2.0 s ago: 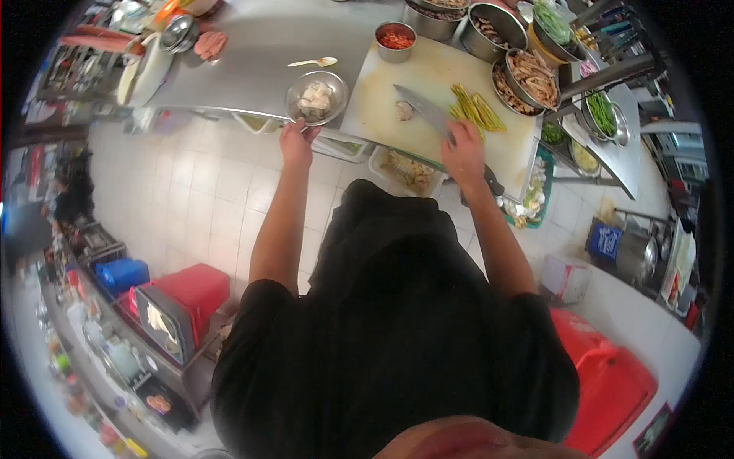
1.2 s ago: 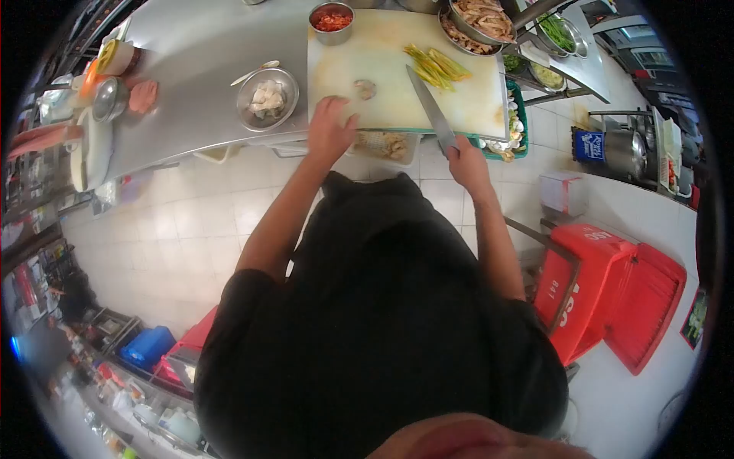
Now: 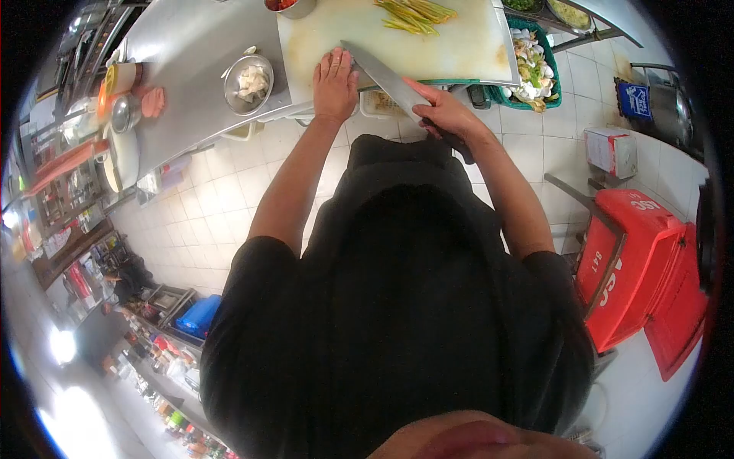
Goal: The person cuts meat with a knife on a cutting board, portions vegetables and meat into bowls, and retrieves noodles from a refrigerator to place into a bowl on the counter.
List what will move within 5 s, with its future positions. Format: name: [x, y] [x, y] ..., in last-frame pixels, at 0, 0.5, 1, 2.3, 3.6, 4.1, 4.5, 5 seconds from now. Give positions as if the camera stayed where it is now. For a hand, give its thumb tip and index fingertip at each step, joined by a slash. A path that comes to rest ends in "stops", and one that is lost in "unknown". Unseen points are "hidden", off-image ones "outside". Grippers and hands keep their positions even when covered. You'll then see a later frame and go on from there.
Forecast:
black-handled chef's knife: [405, 98] [394, 97] [417, 123] [410, 109] [396, 106] [389, 109] [374, 109] [363, 106]
left hand: [356, 74]/[348, 54] [357, 75]/[347, 54] [355, 74]/[347, 54] [256, 75]/[257, 71] [263, 96]/[266, 92] [257, 96]/[260, 99] [259, 102]/[255, 106] [260, 105]/[255, 103]
right hand: [416, 109]/[405, 80] [407, 113]/[398, 83] [437, 138]/[421, 106] [440, 138]/[427, 106] [421, 134]/[405, 99] [410, 132]/[392, 95] [392, 136]/[375, 99] [375, 135]/[365, 99]

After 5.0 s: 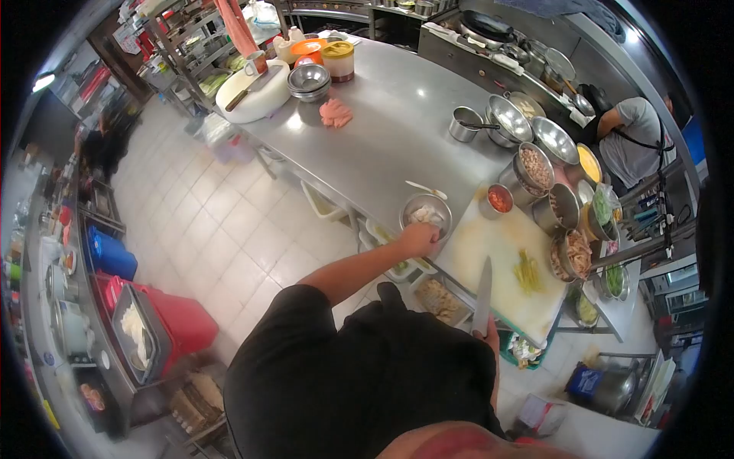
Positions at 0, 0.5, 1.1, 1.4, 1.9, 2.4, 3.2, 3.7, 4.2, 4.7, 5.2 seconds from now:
black-handled chef's knife: [482, 310] [481, 309] [484, 311] [479, 308] [474, 307] [469, 309] [503, 271] stops
raw shrimp: hidden [455, 241] [476, 268] [476, 260] [475, 261] [476, 261] [475, 269] [473, 272] [481, 273] [494, 276] [476, 249]
left hand: [436, 247]/[432, 240] [458, 238]/[456, 236] [473, 262]/[479, 252] [472, 282]/[481, 269] [471, 283]/[479, 268] [471, 283]/[478, 267] [475, 271]/[478, 261] [470, 272]/[471, 264] [480, 275]/[480, 262] [492, 277]/[492, 263] [472, 252]/[473, 239]
right hand: [478, 332]/[491, 309] [477, 332]/[488, 309] [486, 333]/[496, 314] [485, 329]/[492, 309] [477, 328]/[485, 308] [471, 329]/[482, 309] [512, 301]/[512, 290] [480, 273]/[476, 269] [491, 281]/[491, 272] [503, 283]/[504, 276] [583, 312]/[581, 306]

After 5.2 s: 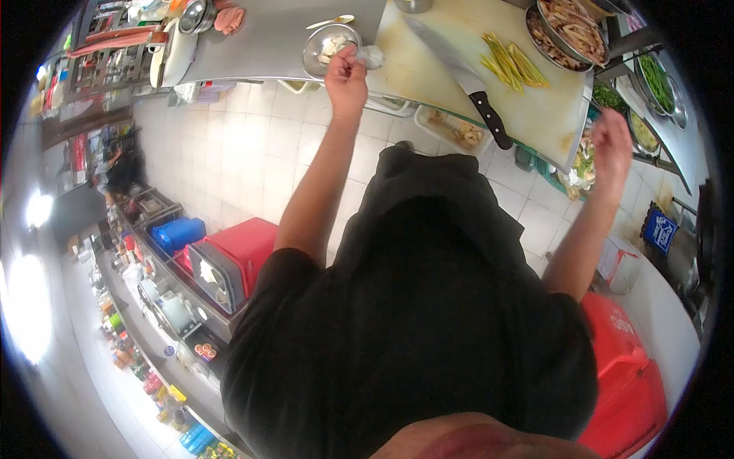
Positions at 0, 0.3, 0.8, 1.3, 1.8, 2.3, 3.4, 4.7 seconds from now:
small steel bowl of seafood: [330, 49] [334, 50] [334, 56] [262, 141] [233, 186] [202, 171] [184, 169] [153, 237]
left hand: [363, 62]/[356, 48] [315, 63]/[306, 51] [311, 77]/[308, 77] [252, 163]/[251, 165] [231, 203]/[231, 206] [196, 182]/[195, 185] [181, 181]/[180, 184] [153, 241]/[153, 242]
right hand: [608, 118]/[604, 108] [587, 172]/[594, 169] [488, 87]/[491, 74] [279, 112]/[275, 100] [207, 122]/[205, 112] [188, 86]/[196, 74] [168, 146]/[169, 140] [145, 240]/[146, 243]

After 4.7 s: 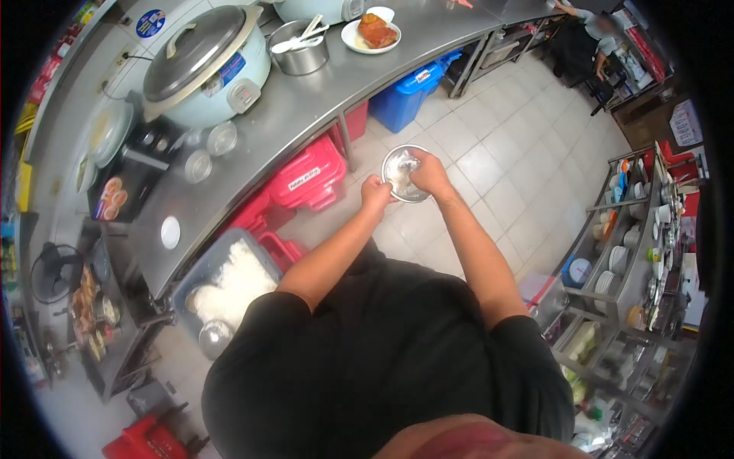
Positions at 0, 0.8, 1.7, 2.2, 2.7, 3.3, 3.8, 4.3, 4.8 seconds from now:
small steel bowl of seafood: [407, 173] [359, 102] [364, 141] [343, 169] [305, 310] [351, 446] outside outside outside
block of roast pork belly: [376, 32] [378, 8] [376, 21] [359, 23] [286, 215] [252, 369] outside outside outside
left hand: [390, 185]/[387, 184] [348, 119]/[345, 117] [361, 162]/[359, 162] [347, 191]/[345, 192] [319, 328]/[316, 329] [365, 443]/[365, 444] outside outside outside
right hand: [416, 171]/[411, 152] [376, 34]/[385, 17] [372, 39]/[377, 21] [370, 19]/[353, 25] [277, 198]/[271, 212] [245, 404]/[248, 402] outside outside outside

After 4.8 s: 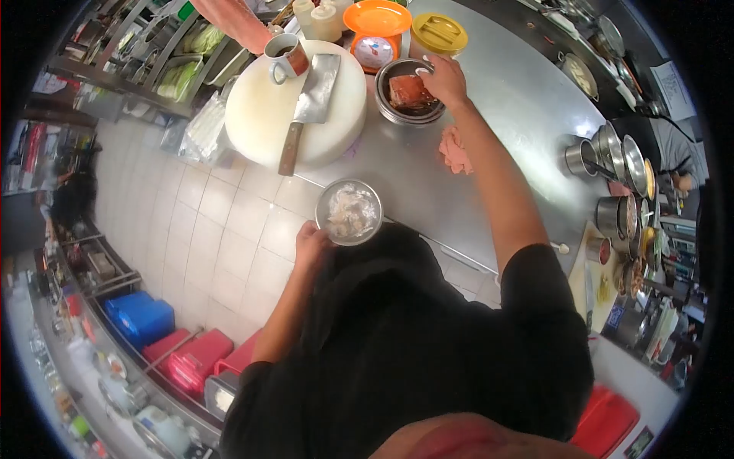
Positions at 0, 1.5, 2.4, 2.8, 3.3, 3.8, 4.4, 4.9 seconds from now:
small steel bowl of seafood: [349, 212] [451, 236] [496, 219] [484, 231] [487, 228] [489, 231] [499, 219] [497, 217]
shallow steel bowl: [409, 91] [557, 157] stops
black-handled basting brush: hidden [598, 169] [595, 161] [597, 154] [579, 147] [595, 161] [606, 172] [599, 178]
left hand: [327, 231]/[322, 230] [435, 260]/[432, 259] [480, 240]/[479, 236] [470, 250]/[468, 248] [472, 247]/[470, 245] [475, 251]/[472, 249] [483, 237]/[482, 237] [481, 238]/[479, 237]
right hand: [421, 71]/[429, 56] [602, 184]/[599, 183] [610, 161]/[604, 170] [610, 152]/[607, 159] [592, 141]/[592, 149] [607, 157]/[607, 163] [617, 175]/[611, 179] [612, 181]/[608, 181]

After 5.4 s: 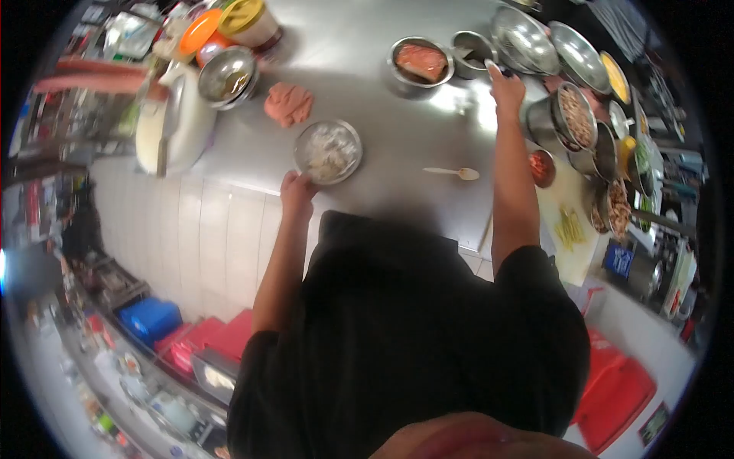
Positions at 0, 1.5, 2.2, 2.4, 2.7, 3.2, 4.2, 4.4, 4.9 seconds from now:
small steel bowl of seafood: [328, 151] [357, 243] [420, 302] [435, 298] [443, 291] [422, 287] stops
left hand: [309, 174]/[303, 176] [345, 268]/[341, 267] [408, 318]/[405, 319] [424, 316]/[422, 316] [431, 304]/[430, 303] [413, 297]/[411, 297] stops
right hand: [491, 64]/[494, 77] [360, 276]/[356, 265] [482, 276]/[485, 267] [495, 275]/[500, 269] [494, 256]/[500, 248] [477, 241]/[483, 230] [472, 231]/[480, 225] [479, 221]/[489, 213] [486, 224]/[487, 219]

